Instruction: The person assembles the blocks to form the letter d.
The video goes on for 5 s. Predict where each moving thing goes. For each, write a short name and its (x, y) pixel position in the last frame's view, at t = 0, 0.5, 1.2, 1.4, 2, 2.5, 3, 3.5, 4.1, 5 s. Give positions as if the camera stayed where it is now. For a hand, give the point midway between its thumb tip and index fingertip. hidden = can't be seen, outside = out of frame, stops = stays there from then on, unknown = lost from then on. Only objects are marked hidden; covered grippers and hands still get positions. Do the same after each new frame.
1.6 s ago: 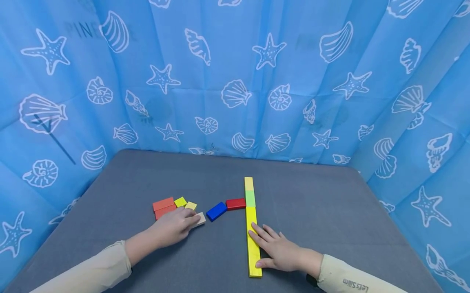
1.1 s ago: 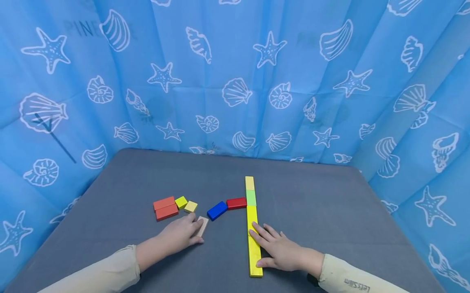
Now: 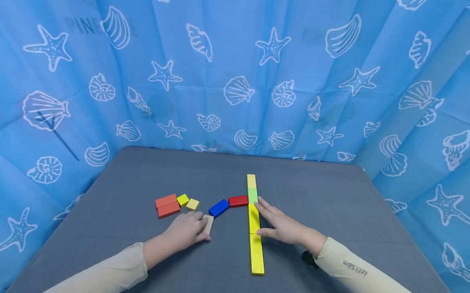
salmon rectangular block: (169, 210) (169, 210) (169, 210) (173, 211) (184, 229) (209, 262) (211, 256) (211, 256) (209, 251) (209, 251)
left hand: (213, 233) (214, 232) (176, 212) (174, 219) (187, 231) (209, 264) (210, 262) (210, 261) (197, 225) (172, 207)
right hand: (259, 217) (258, 206) unknown

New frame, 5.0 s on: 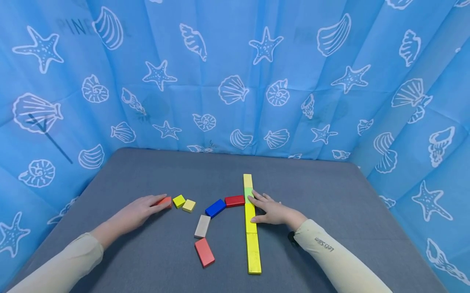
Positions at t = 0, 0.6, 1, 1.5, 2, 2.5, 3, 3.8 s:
salmon rectangular block: (164, 202) (181, 221) (203, 241) (216, 256) (228, 270) stops
left hand: (168, 208) (184, 228) (208, 246) unknown

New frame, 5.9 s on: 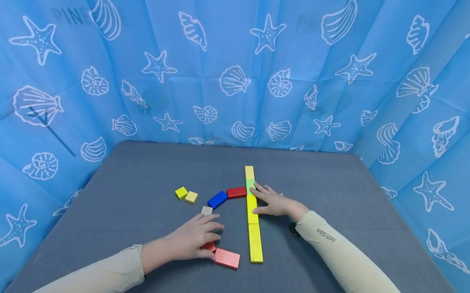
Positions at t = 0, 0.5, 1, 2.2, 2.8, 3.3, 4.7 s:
salmon rectangular block: (209, 247) hidden hidden (207, 242) (207, 242) (207, 242) (207, 236)
left hand: (225, 251) (225, 261) (224, 260) (190, 203) (213, 227) (210, 225) (222, 265)

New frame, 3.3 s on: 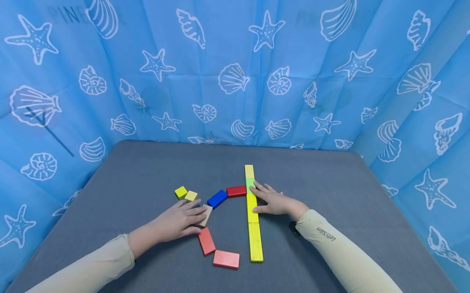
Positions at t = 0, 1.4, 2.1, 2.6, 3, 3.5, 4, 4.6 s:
bright yellow square block: (181, 192) (181, 192) (181, 192) (182, 192) (181, 197) (190, 212) (223, 241) (247, 260)
left hand: (210, 224) (222, 265) (193, 201) (189, 197) (187, 196) (198, 215) (232, 246) (255, 262)

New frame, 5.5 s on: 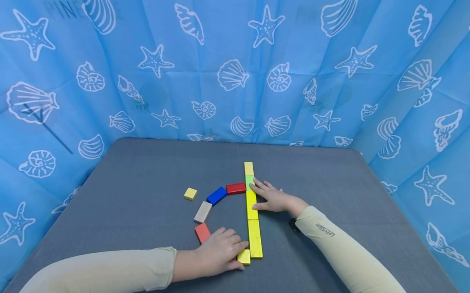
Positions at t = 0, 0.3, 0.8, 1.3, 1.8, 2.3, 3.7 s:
pale yellow square block: (190, 194) (190, 194) (190, 194) (190, 194) (192, 195) (195, 199) (259, 272)
left hand: (252, 258) (251, 259) (252, 260) (231, 225) (197, 198) (200, 200) (264, 279)

